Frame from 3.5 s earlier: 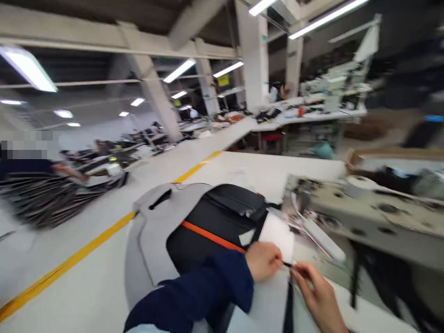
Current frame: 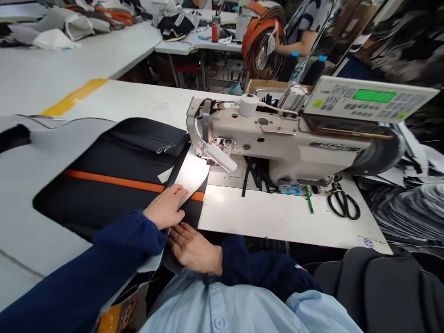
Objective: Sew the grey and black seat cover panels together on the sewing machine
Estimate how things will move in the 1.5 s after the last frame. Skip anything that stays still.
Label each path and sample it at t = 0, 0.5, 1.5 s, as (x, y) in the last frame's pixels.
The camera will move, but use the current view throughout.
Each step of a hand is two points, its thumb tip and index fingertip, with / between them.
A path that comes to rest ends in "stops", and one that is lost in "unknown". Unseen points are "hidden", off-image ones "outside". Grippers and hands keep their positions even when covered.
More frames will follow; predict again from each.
grey and black seat cover with orange stripe: (111, 183) (109, 182) (113, 168)
left hand: (178, 209)/(188, 196) (191, 215)/(196, 212) (198, 189)/(201, 190)
right hand: (171, 249)/(166, 238) (179, 256)/(180, 257) (191, 214)/(188, 214)

